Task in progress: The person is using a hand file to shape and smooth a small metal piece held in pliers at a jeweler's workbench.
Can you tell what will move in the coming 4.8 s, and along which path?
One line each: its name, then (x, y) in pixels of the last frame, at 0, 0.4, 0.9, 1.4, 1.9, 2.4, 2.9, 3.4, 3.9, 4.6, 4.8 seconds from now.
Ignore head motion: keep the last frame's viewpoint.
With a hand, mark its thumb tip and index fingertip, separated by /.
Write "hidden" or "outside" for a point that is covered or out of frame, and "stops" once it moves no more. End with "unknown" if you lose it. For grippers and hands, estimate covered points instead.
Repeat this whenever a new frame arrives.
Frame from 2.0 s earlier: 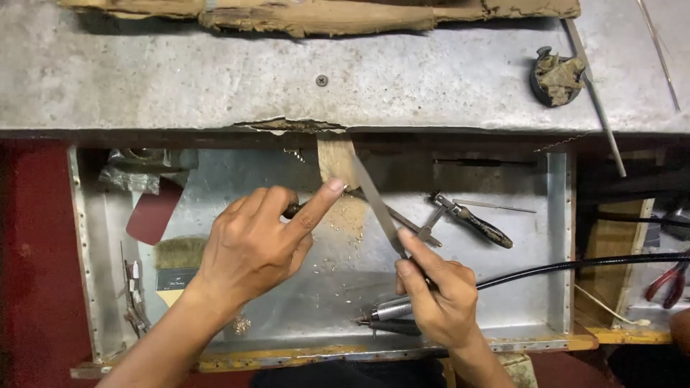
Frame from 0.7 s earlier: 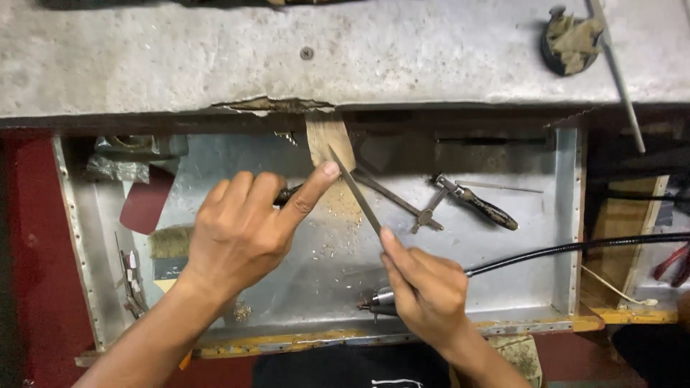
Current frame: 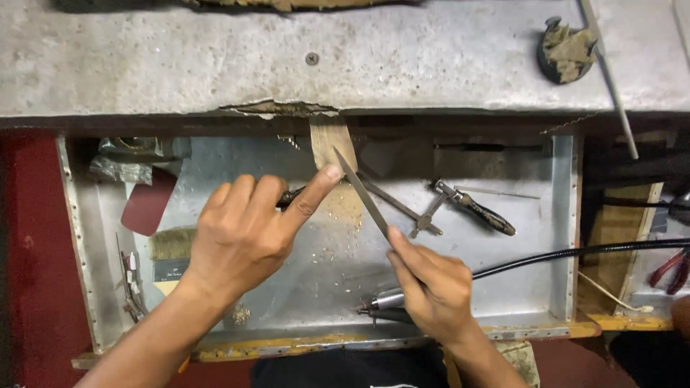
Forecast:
steel hand file: (371, 208) (373, 213) (375, 212) (363, 199) (372, 217) (368, 208) (415, 177) (444, 214) (441, 212) (374, 210) (374, 216)
red-handled pliers: (289, 197) (289, 199) (289, 198) (290, 198) (292, 202) (292, 200) (343, 292) (344, 291) (346, 292) (303, 223) (307, 217)
small metal piece: hidden hidden hidden hidden hidden hidden hidden hidden (395, 261) (336, 180) (337, 176)
left hand: (265, 188)/(332, 172) (264, 192)/(332, 170) (270, 187)/(333, 171) (278, 186)/(332, 174) (274, 190)/(331, 175) (278, 186)/(330, 176) (358, 301)/(374, 243) (332, 321)/(375, 266) (338, 313)/(376, 251) (311, 232)/(326, 177) (310, 229)/(329, 175)
right hand: (390, 253)/(394, 230) (390, 261)/(397, 237) (391, 256)/(398, 234) (383, 248)/(388, 222) (395, 260)/(392, 231) (388, 248)/(383, 215) (404, 230)/(401, 214) (410, 262)/(409, 253) (403, 260)/(401, 250) (389, 260)/(388, 224) (387, 266)/(387, 233)

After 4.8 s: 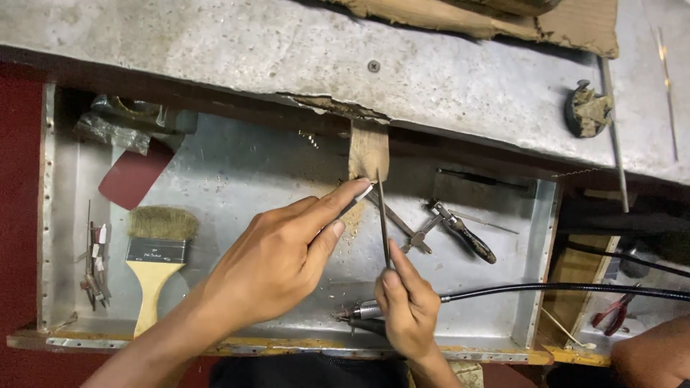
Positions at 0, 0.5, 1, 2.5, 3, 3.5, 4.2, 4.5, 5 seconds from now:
steel hand file: (384, 226) (384, 197) (381, 223) (373, 186) (390, 222) (383, 207) (376, 193) (384, 212) (382, 204)
red-handled pliers: (337, 217) (343, 211) (344, 206) (328, 200) stops
left hand: (338, 229)/(366, 179) (338, 227)/(365, 178) (334, 227)/(363, 176) (302, 192)/(376, 170) (300, 190)/(380, 172) (310, 194)/(374, 166) (305, 194)/(377, 170) (305, 190)/(376, 171) (306, 187)/(376, 172)
right hand: (389, 277)/(395, 245) (381, 252)/(390, 223) (374, 270)/(387, 245) (389, 239)/(394, 213) (394, 263)/(407, 241) (391, 247)/(399, 227) (383, 242)/(392, 219) (386, 253)/(399, 233) (390, 247)/(401, 226)

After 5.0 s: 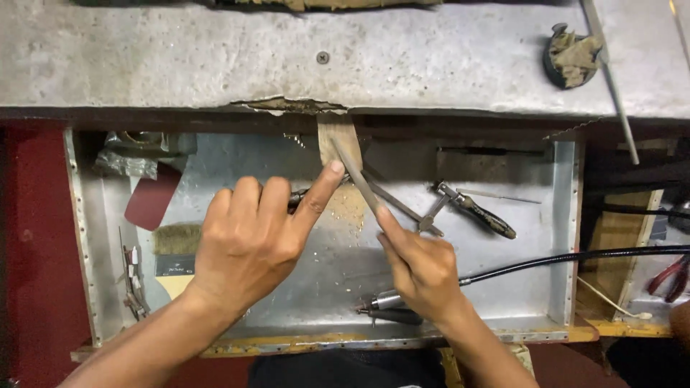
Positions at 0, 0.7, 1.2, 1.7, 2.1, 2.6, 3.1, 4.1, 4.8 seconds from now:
steel hand file: (368, 194) (376, 204) (383, 203) (376, 193) (375, 206) (382, 194) (380, 205) (360, 183) (359, 190)
red-handled pliers: (298, 198) (292, 203) (303, 190) (317, 189) (314, 188) (317, 188) (293, 198) stops
left hand: (277, 190)/(340, 165) (305, 215)/(330, 161) (296, 206)/(327, 156) (309, 215)/(329, 159) (303, 215)/(322, 159) (308, 216)/(325, 158) (268, 197)/(339, 159) (276, 198)/(345, 157) (277, 200)/(334, 158)
right hand: (385, 236)/(387, 214) (388, 250)/(393, 218) (399, 249)/(402, 215) (377, 247)/(388, 215) (372, 261)/(383, 229) (391, 233)/(393, 203) (398, 253)/(393, 215) (381, 240)/(381, 202) (379, 245)/(376, 207)

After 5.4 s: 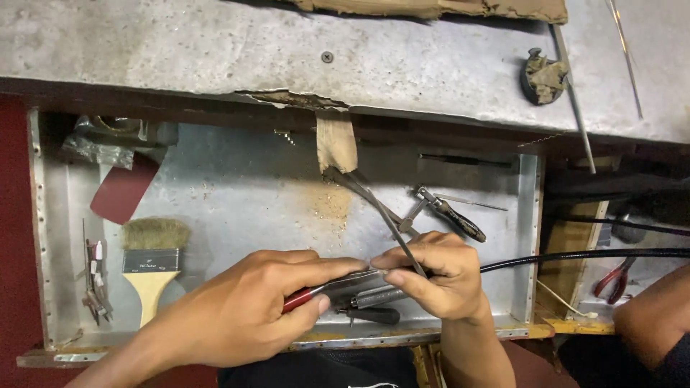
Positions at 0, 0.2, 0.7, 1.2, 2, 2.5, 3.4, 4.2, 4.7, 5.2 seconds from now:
steel hand file: (394, 230) (403, 235) (415, 232) (443, 222) (368, 195) (369, 207) (358, 196) (357, 206) (355, 195) (361, 206)
red-handled pliers: (318, 289) (317, 289) (317, 284) (318, 282) (286, 189) (293, 188) (293, 190) (289, 188) stops
small metal piece: (383, 271) (380, 271) (376, 265) (378, 263) (344, 167) hidden hidden hidden hidden hidden
left hand: (325, 303)/(372, 263) (319, 299)/(371, 262) (315, 296)/(365, 259) (316, 295)/(362, 255) (279, 201)/(330, 162) (275, 185)/(343, 159) (267, 189)/(340, 159) (264, 184)/(335, 162) (261, 183)/(336, 162) (260, 178)/(337, 166)
right hand: (385, 274)/(378, 259) (375, 277)/(372, 262) (374, 270)/(374, 255) (379, 264)/(384, 255) (383, 245)/(386, 210) (385, 252)/(389, 223) (370, 243)/(376, 215) (373, 255)/(376, 224) (371, 242)/(377, 211) (378, 246)/(377, 215)

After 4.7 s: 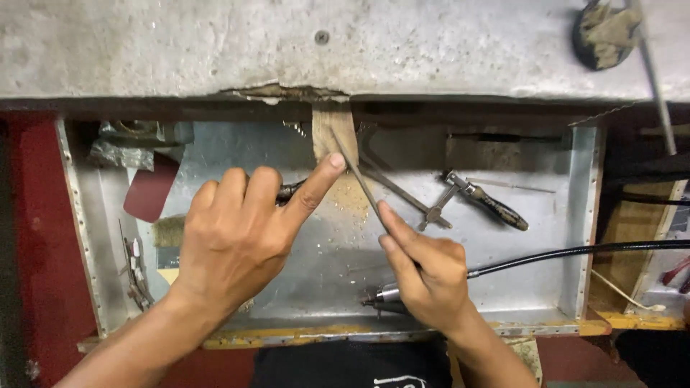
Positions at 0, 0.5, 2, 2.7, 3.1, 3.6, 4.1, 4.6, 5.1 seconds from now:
steel hand file: (365, 191) (374, 201) (376, 201) (380, 196) (372, 183) (388, 204) (369, 175) (365, 192) (382, 181)
red-handled pliers: (287, 193) (286, 192) (285, 192) (290, 201) (291, 193) (293, 192) (298, 191) (295, 194) (302, 192)
left hand: (259, 187)/(337, 160) (258, 181)/(337, 164) (257, 183)/(333, 164) (295, 216)/(322, 157) (287, 207)/(327, 156) (289, 208)/(327, 158) (292, 209)/(322, 153) (292, 212)/(317, 151) (297, 210)/(328, 154)
right hand: (385, 241)/(390, 208) (394, 244)/(392, 211) (398, 242)/(398, 212) (398, 248)/(396, 207) (395, 228)/(388, 191) (410, 246)/(405, 212) (382, 229)/(383, 190) (364, 246)/(374, 210) (406, 223)/(397, 187)

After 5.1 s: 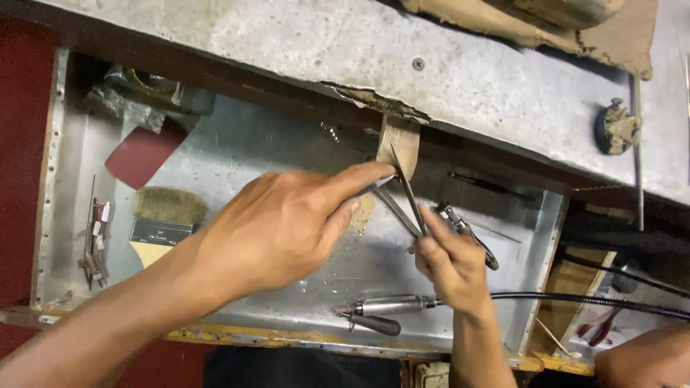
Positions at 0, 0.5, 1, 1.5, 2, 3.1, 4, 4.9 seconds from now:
steel hand file: (412, 200) (458, 217) (413, 208) (401, 209) (408, 224) (413, 216) (401, 200) (406, 210)
red-handled pliers: (358, 194) (373, 295) (339, 201) (350, 203) (357, 203) (353, 200) (348, 203) (364, 209)
small metal piece: (396, 174) (426, 269) (398, 185) hidden hidden hidden hidden (403, 181)
left hand: (351, 210)/(390, 165) (367, 310)/(421, 270) (340, 212)/(395, 180) (342, 199)/(400, 178) (334, 196)/(404, 176) (327, 191)/(404, 179) (339, 197)/(398, 180) (367, 223)/(399, 176)
right hand: (425, 244)/(427, 209) (417, 271)/(420, 255) (422, 259)/(441, 228) (411, 260)/(422, 230) (419, 272)/(429, 244) (425, 259)/(425, 227) (413, 259)/(422, 223) (402, 261)/(413, 231)

